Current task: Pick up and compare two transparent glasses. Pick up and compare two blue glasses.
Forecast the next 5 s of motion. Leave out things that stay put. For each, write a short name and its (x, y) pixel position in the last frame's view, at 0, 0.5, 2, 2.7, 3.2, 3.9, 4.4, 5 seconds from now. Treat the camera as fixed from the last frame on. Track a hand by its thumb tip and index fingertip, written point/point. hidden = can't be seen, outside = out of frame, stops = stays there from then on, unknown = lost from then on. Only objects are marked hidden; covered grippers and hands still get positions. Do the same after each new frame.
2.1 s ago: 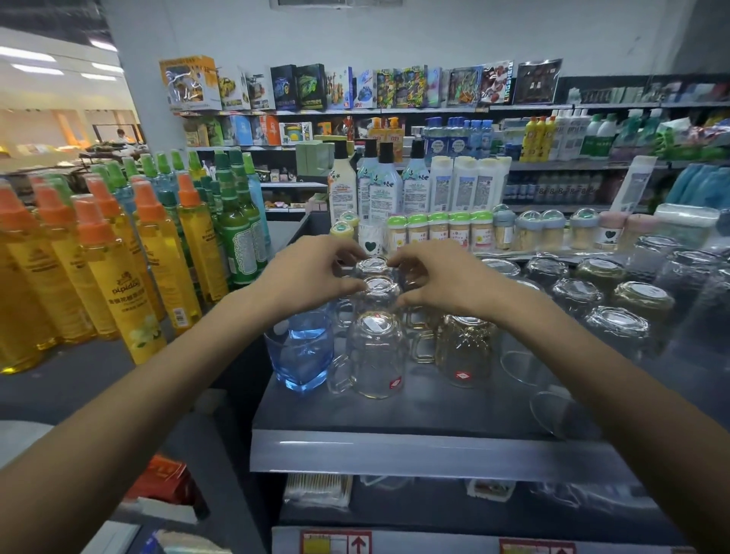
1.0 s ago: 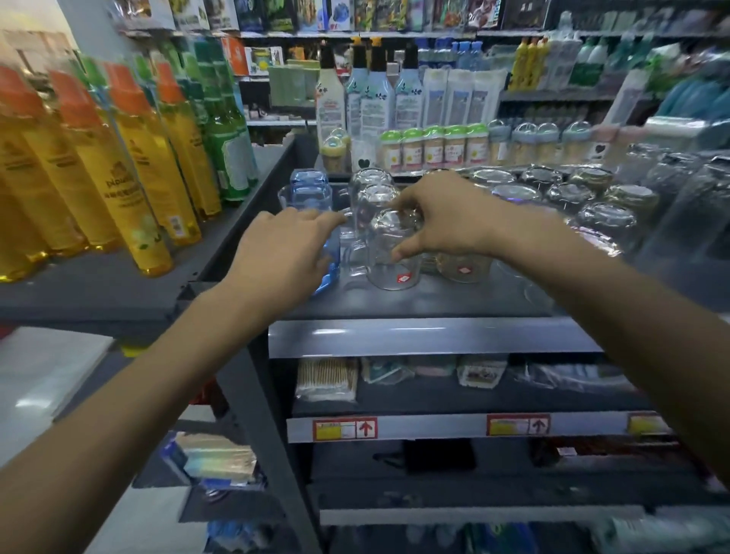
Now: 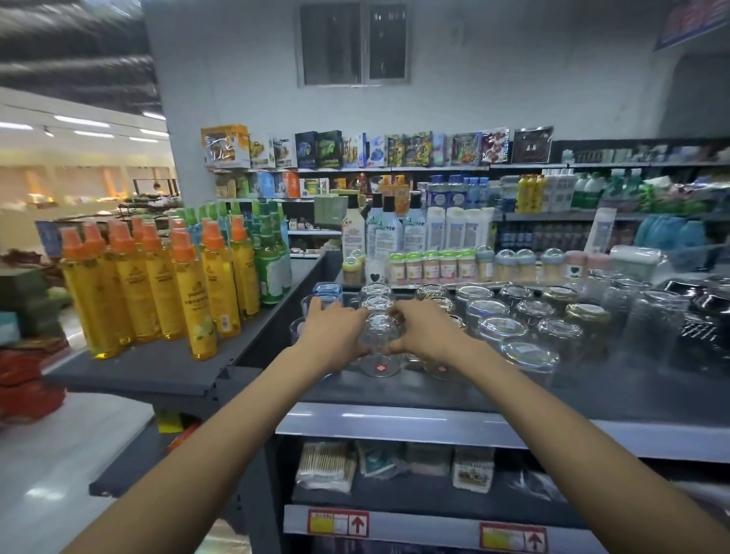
clear glass mug with red sticker: (380, 345) (381, 344) (383, 346) (362, 341) stops
blue-bottomed glass tumbler: (297, 331) (297, 331) (297, 331) (307, 350) (257, 327) (326, 350) (390, 353) (391, 354)
blue-bottomed glass tumbler: (313, 304) (313, 304) (313, 304) (313, 304) (307, 308) (298, 315) (322, 318) (322, 318)
left hand: (373, 344)/(364, 314) (378, 346)/(370, 312) (377, 348)/(378, 308) (329, 356)/(320, 344) (292, 327)/(283, 340) (316, 319)/(304, 301) (336, 331)/(310, 298) (341, 324)/(311, 304)
right hand: (382, 352)/(391, 316) (381, 351)/(387, 312) (384, 355)/(386, 312) (378, 358)/(379, 314) (320, 351)/(345, 323) (373, 355)/(375, 348) (399, 369)/(433, 333) (402, 377)/(424, 341)

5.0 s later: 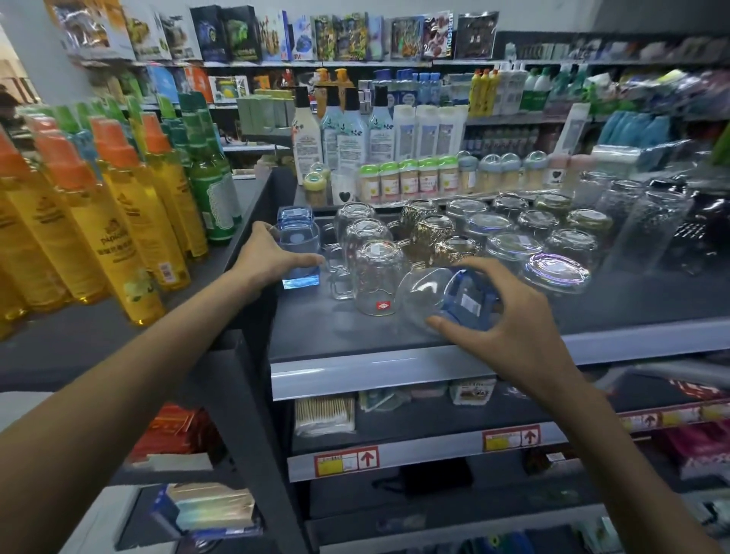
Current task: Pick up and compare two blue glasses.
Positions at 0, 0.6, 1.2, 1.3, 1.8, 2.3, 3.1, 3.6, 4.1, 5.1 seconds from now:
blue-bottomed glass tumbler: (451, 302) (402, 253) (383, 236) (390, 232) (405, 251) (421, 250) (422, 251) (417, 249) stops
blue-bottomed glass tumbler: (299, 254) (263, 209) (243, 195) (251, 204) (287, 231) (303, 257) (308, 245) (298, 249) stops
left hand: (325, 258)/(280, 236) (255, 173)/(275, 185) (237, 182)/(244, 186) (252, 196)/(252, 195) (295, 263)/(291, 202) (297, 274)/(308, 222) (335, 243)/(282, 211) (323, 253)/(276, 246) (330, 254)/(274, 245) (322, 260)/(278, 250)
right hand: (432, 319)/(453, 273) (432, 253)/(406, 239) (413, 233)/(388, 219) (418, 229)/(395, 211) (434, 244)/(412, 240) (459, 245)/(416, 232) (449, 245)/(421, 233) (447, 237)/(417, 232) (441, 245)/(413, 236) (439, 248)/(408, 239)

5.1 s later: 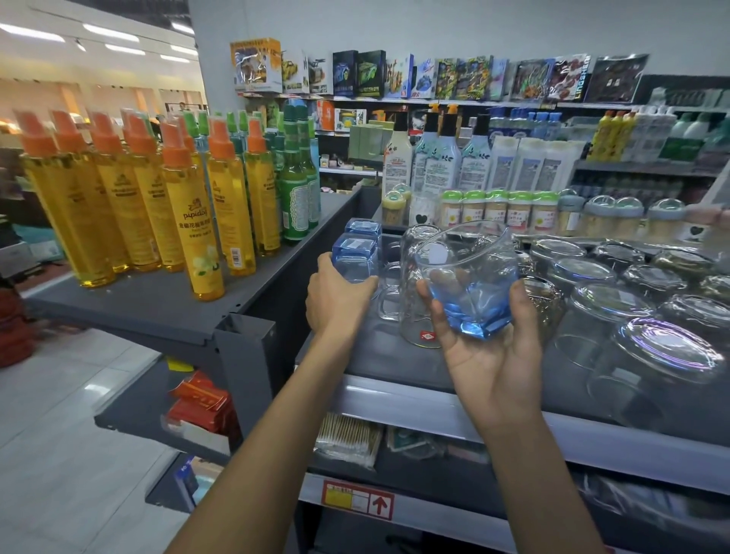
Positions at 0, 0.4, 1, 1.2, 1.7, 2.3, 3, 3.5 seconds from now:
blue-bottomed glass tumbler: (469, 280) (474, 281) (386, 269) (352, 272) (339, 297) (338, 302) (349, 298) (352, 291)
left hand: (377, 275)/(338, 257) (380, 266)/(318, 248) (333, 283)/(317, 210) (343, 300)/(341, 226) (328, 326)/(324, 278) (342, 298)/(325, 248) (353, 292)/(342, 251) (366, 292)/(341, 253)
right hand: (500, 281)/(466, 265) (509, 282)/(470, 261) (393, 286)/(417, 236) (342, 288)/(373, 226) (316, 304)/(335, 254) (369, 295)/(374, 263) (376, 381)/(375, 366) (374, 380)/(374, 367)

